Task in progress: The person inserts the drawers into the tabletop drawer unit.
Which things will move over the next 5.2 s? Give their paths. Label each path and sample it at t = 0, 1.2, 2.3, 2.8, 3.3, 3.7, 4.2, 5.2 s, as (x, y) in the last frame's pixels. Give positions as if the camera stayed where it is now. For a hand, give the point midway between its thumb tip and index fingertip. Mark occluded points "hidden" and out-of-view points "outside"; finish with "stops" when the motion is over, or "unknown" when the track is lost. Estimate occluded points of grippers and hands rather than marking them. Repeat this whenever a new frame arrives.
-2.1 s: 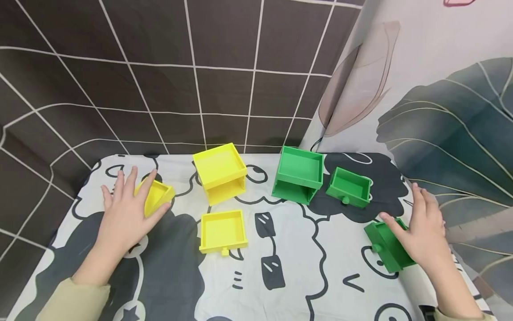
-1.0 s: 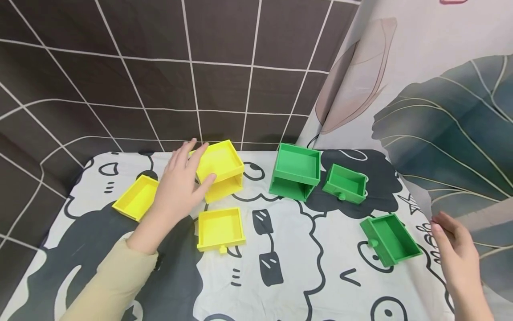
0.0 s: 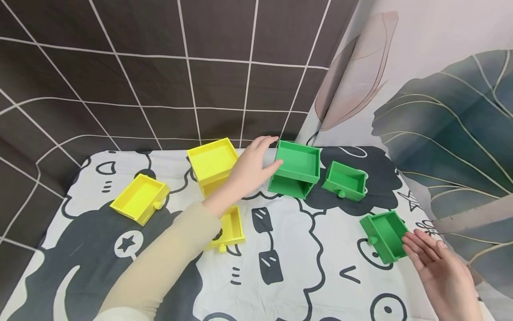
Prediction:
green drawer with knob: (388, 235) (388, 235) (393, 237) (390, 234) (389, 228) (369, 217) (333, 209) (295, 198)
right hand: (433, 238) (382, 245) (386, 243) (386, 240) (385, 236) (369, 229) (337, 226) (300, 216)

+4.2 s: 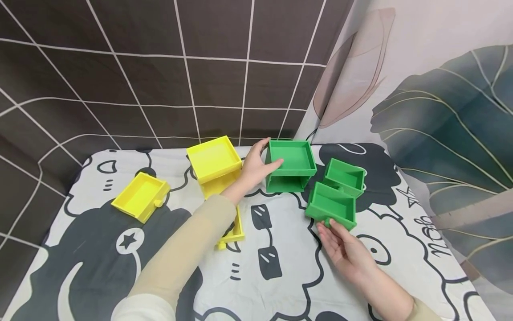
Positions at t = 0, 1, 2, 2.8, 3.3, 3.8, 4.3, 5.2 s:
green drawer with knob: (331, 206) (294, 195) (293, 189) (291, 178) stops
right hand: (335, 222) (299, 213) (298, 202) (296, 181) (305, 187) (318, 192) (335, 195) (351, 194)

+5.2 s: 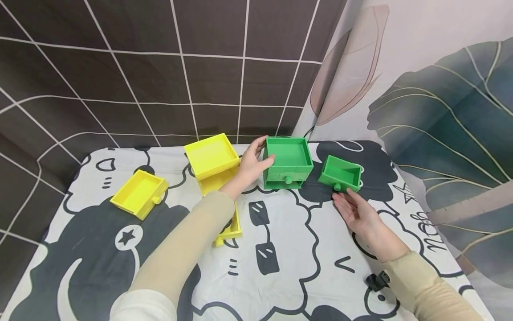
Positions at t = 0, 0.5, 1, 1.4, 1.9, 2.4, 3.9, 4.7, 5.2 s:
green drawer with knob: (341, 174) (341, 174) (340, 174) (340, 174) (342, 175) (339, 181) (299, 205) (288, 198) (288, 196)
right hand: (348, 190) (348, 188) (346, 186) (342, 186) (344, 186) (342, 193) (304, 224) (294, 215) (293, 214)

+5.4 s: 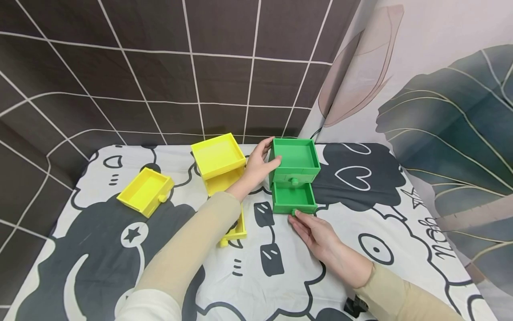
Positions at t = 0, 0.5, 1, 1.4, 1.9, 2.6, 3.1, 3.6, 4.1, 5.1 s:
green drawer with knob: (294, 197) (293, 196) (293, 191) (291, 187) (293, 186) (297, 185) stops
left hand: (280, 146) (280, 146) (281, 146) (281, 146) (281, 146) (273, 155) (251, 172) (226, 192) (213, 213) (204, 243)
right hand: (298, 215) (296, 213) (298, 200) (296, 192) (296, 190) (299, 193) (303, 194) (293, 193) (281, 188) (260, 170)

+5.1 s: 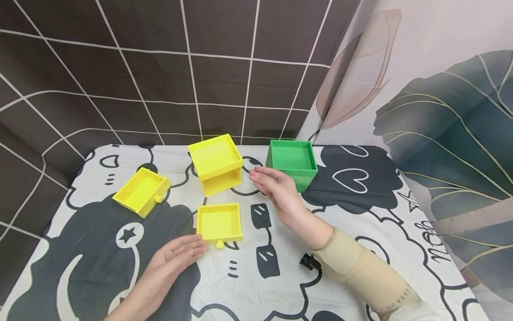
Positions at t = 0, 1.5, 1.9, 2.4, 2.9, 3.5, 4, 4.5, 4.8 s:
yellow drawer with knob: (220, 223) (220, 223) (220, 223) (220, 223) (210, 225) (210, 224) (209, 222) (209, 210) (208, 203)
left hand: (200, 245) (219, 249) (224, 248) (228, 246) (227, 244) (222, 241) (221, 234) unknown
right hand: (258, 172) (238, 138) (234, 138) (231, 139) (233, 140) (237, 142) (239, 144) stops

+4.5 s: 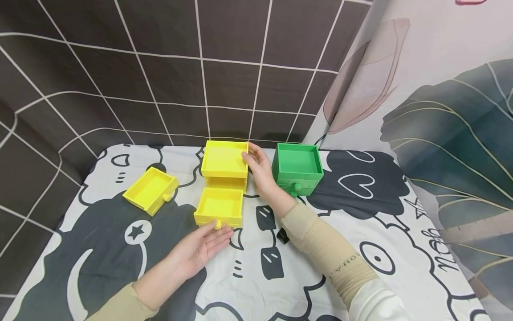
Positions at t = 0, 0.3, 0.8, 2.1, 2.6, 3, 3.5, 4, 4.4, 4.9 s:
yellow drawer with knob: (220, 206) (220, 200) (222, 196) (221, 192) (222, 192) (221, 193) (222, 192) (224, 191) (225, 185) (225, 180)

